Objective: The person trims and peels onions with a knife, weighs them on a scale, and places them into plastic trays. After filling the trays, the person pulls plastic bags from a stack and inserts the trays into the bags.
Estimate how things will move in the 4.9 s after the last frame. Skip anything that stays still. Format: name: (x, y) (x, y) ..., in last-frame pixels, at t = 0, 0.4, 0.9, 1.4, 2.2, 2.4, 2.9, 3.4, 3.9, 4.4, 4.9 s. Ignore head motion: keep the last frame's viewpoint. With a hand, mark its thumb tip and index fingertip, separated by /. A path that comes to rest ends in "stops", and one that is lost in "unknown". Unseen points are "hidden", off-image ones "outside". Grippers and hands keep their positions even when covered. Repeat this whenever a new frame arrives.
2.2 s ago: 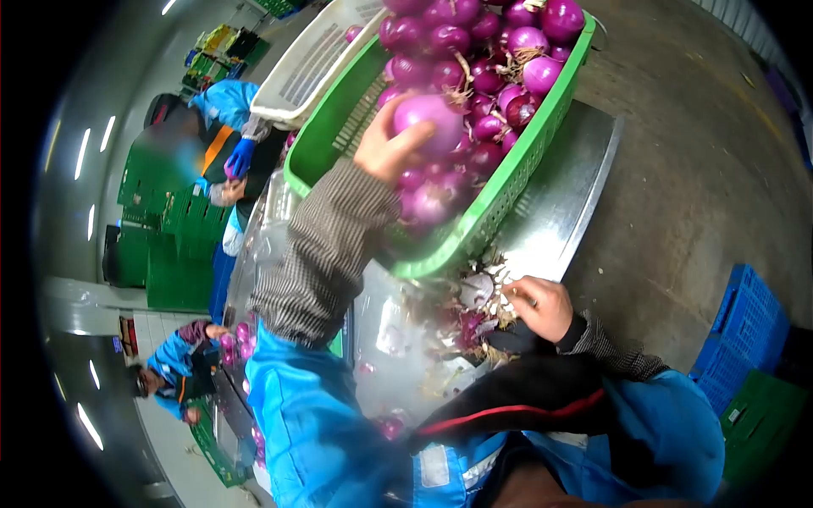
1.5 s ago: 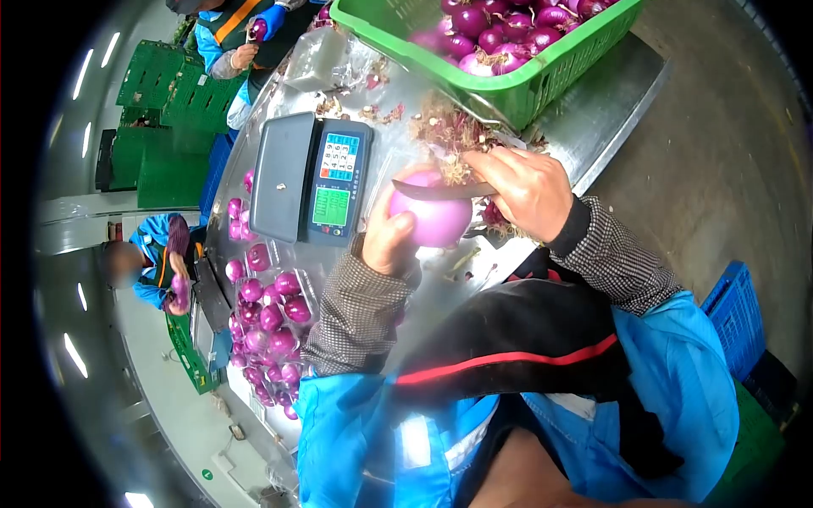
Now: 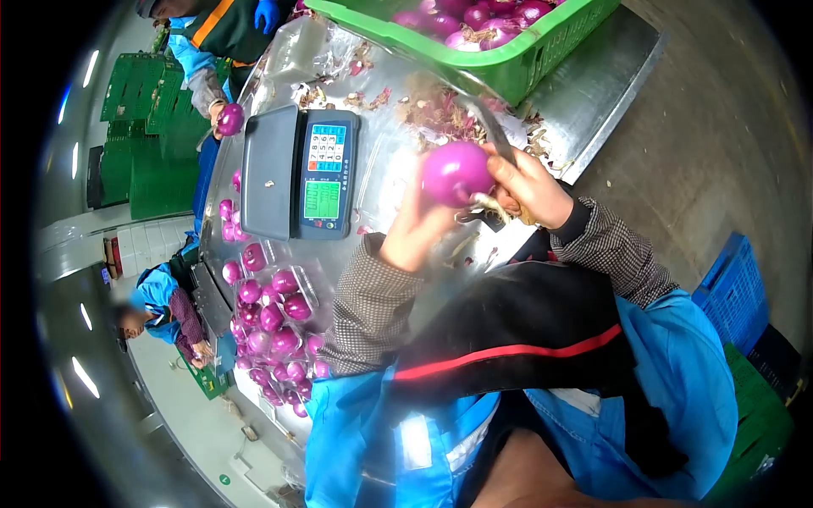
light purple onion: (457, 174) (430, 192) (441, 204) (445, 199) (398, 189) stops
dark red onion: hidden hidden hidden hidden outside outside outside (449, 67) (448, 229) (464, 186) (453, 195)
curved knife with yellow handle: (499, 140) (477, 196) (485, 185) (476, 187) (486, 165) (493, 151) (527, 146) (519, 87) (519, 140) (517, 200) (487, 204)
left hand: (450, 204)/(432, 156) (455, 214)/(422, 162) (459, 229)/(429, 170) (463, 216)/(437, 169) (368, 54)/(365, 28) outside outside (471, 92)/(437, 32) (454, 278)/(447, 178) (443, 184)/(459, 155) (488, 224)/(451, 165)
right hand: (488, 161)/(472, 165) (492, 191)/(480, 168) (513, 189)/(493, 163) (470, 198)/(476, 186) (490, 181)/(491, 163) (495, 160)/(498, 149) (542, 149)/(540, 140) (546, 98)/(537, 70) (537, 155)/(525, 130) (493, 216)/(490, 159) (500, 199)/(496, 179)

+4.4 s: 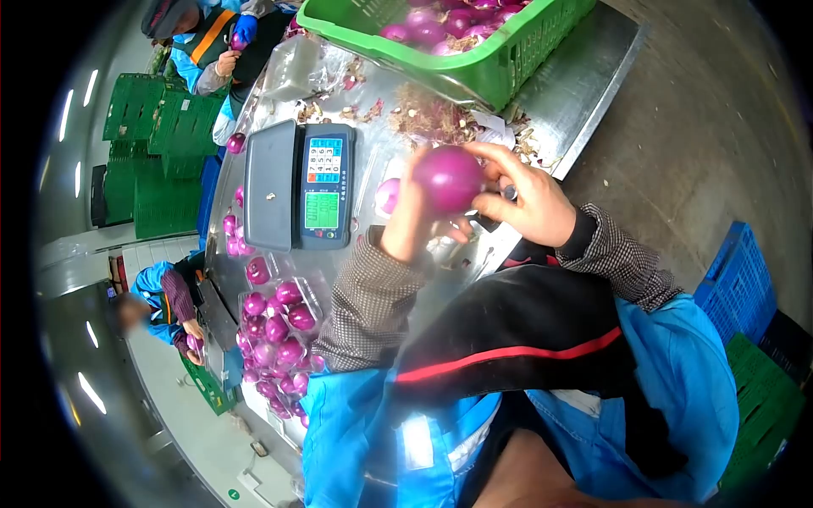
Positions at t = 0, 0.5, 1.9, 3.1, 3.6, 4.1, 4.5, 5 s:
light purple onion: (391, 196) (391, 196) (391, 196) (382, 211) (405, 215) (301, 266) (229, 275) (227, 280)
dark red onion: (448, 179) (440, 190) (435, 181) (388, 177) (397, 179) (284, 232) (221, 275) (229, 291)
curved knife with yellow handle: (499, 188) (472, 195) (449, 203) (390, 169) (394, 158) (360, 203) (369, 252) (368, 254)
clear plastic tray: (386, 190) (386, 190) (386, 190) (386, 190) (409, 197) (302, 247) (230, 274) (230, 285)
left hand: (426, 175)/(444, 153) (473, 213)/(437, 162) (458, 183)/(429, 165) (391, 218)/(372, 203) (378, 219)/(379, 219) (283, 283)/(282, 274) (226, 299)/(229, 293) (240, 280)/(239, 282)
right hand: (477, 204)/(471, 152) (484, 190)/(478, 170) (441, 229)/(449, 225) (389, 177)/(383, 160) (405, 165)/(411, 155) (366, 219)/(371, 214) (373, 264)/(382, 257) (371, 266)/(381, 260)

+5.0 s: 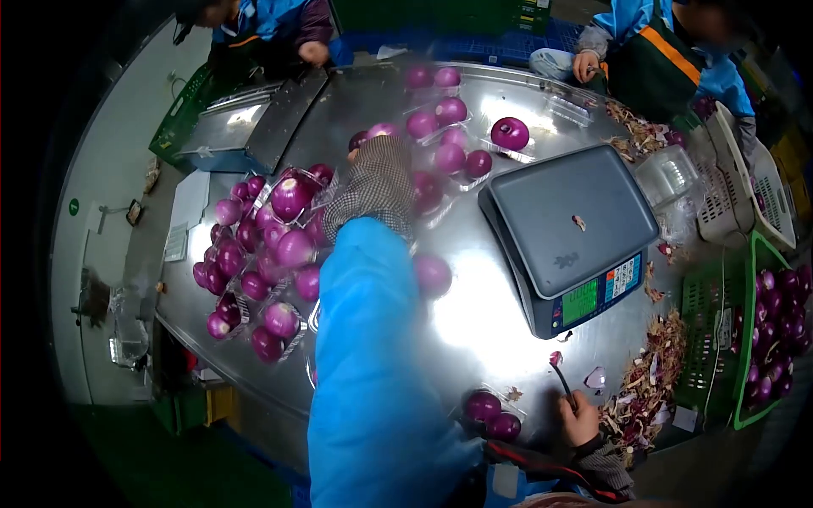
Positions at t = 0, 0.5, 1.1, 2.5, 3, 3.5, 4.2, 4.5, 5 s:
curved knife with yellow handle: (565, 387) (600, 393) (603, 403) hidden hidden hidden hidden hidden hidden
left hand: (396, 164)/(386, 158) (473, 164)/(462, 142) (485, 502)/(480, 484) (218, 470)/(216, 462) (131, 391)/(124, 386) (128, 341)/(122, 339) (131, 355)/(127, 353) (122, 346)/(122, 347) (124, 350)/(128, 347)
right hand: (560, 402)/(566, 403) (595, 412)/(602, 404) (596, 454)/(599, 444) (219, 459)/(218, 453) (171, 406)/(170, 402) (152, 375)/(151, 371) (138, 335)/(149, 342) (136, 330)/(139, 334) (132, 327)/(141, 331)

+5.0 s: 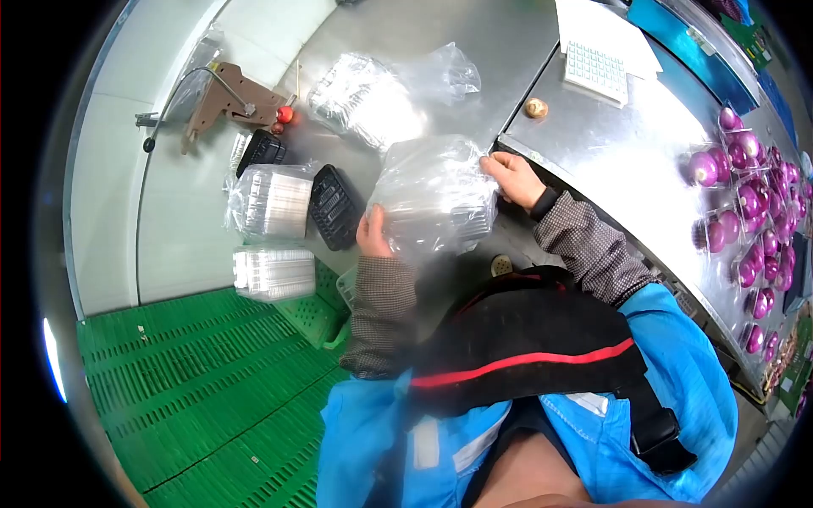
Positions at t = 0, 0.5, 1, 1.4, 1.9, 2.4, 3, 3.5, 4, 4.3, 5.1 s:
stack of clear plastic trays: (436, 203) (547, 214) (713, 333) (738, 421) (749, 436) (777, 418) hidden hidden (791, 362) (789, 356) (789, 327)
clear plastic bag: (433, 194) (542, 217) (712, 334) (739, 421) (747, 439) (773, 424) hidden hidden (793, 361) (788, 360) (795, 329)
left hand: (375, 206)/(384, 200) (413, 208)/(397, 184) (678, 344)/(695, 329) (733, 411)/(731, 403) (741, 449)/(740, 447) (763, 442)/(768, 433) unknown
right hand: (480, 159)/(482, 173) (546, 179)/(528, 187) (750, 317)/(726, 324) (758, 415)/(754, 411) (733, 443)/(739, 445) (770, 434)/(770, 436) unknown

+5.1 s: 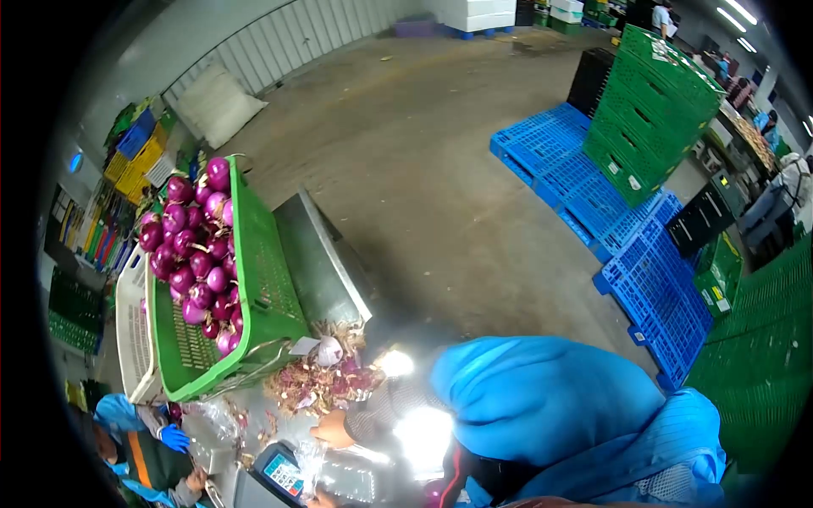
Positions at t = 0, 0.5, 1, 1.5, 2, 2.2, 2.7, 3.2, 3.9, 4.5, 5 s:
stack of clear plastic trays: (346, 481) (347, 475) (346, 469) (367, 465) hidden hidden hidden (339, 477) (355, 462) stops
clear plastic bag: (318, 467) (309, 445) (307, 440) (316, 440) hidden hidden hidden outside (358, 353) (328, 285) (328, 285)
left hand: (313, 479)/(299, 479) (297, 439)/(280, 438) (298, 420)/(282, 416) (307, 403)/(292, 399) (312, 400)/(299, 395) (313, 401)/(301, 396) (315, 405)/(304, 400) outside (443, 489)/(424, 489) (420, 442)/(408, 443) (450, 486)/(437, 495)

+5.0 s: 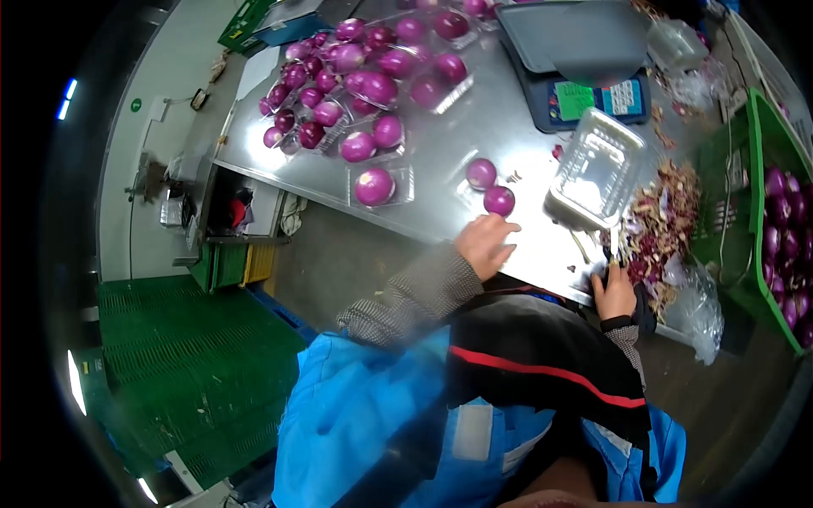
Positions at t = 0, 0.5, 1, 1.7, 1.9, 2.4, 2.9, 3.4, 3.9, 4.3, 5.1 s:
curved knife with yellow handle: (614, 250) (613, 254) (630, 263) (683, 293) (688, 302) (682, 292) (688, 306) (735, 293) (684, 271) (707, 296) (707, 286)
magenta onion: hidden hidden hidden (781, 236) (781, 236) (750, 217) (774, 218) (746, 260) (691, 273) (696, 268) (689, 278)
left hand: (510, 248)/(516, 231) (447, 173)/(450, 160) (552, 132)/(563, 128) (786, 244)/(792, 248) (783, 245)/(786, 242) (738, 217)/(746, 218) (768, 223)/(777, 208) (735, 281)/(749, 241) (679, 292)/(698, 251) (677, 289)/(706, 248) (674, 281)/(682, 257)
right hand: (596, 279)/(611, 273) (609, 269)/(621, 262) (618, 286)/(629, 289) (676, 307)/(681, 303) (683, 316)/(682, 312) (681, 300)/(681, 296) (686, 318)/(687, 312) (730, 312)/(744, 297) (689, 294)/(708, 270) (694, 298)/(713, 282) (705, 290)/(689, 276)

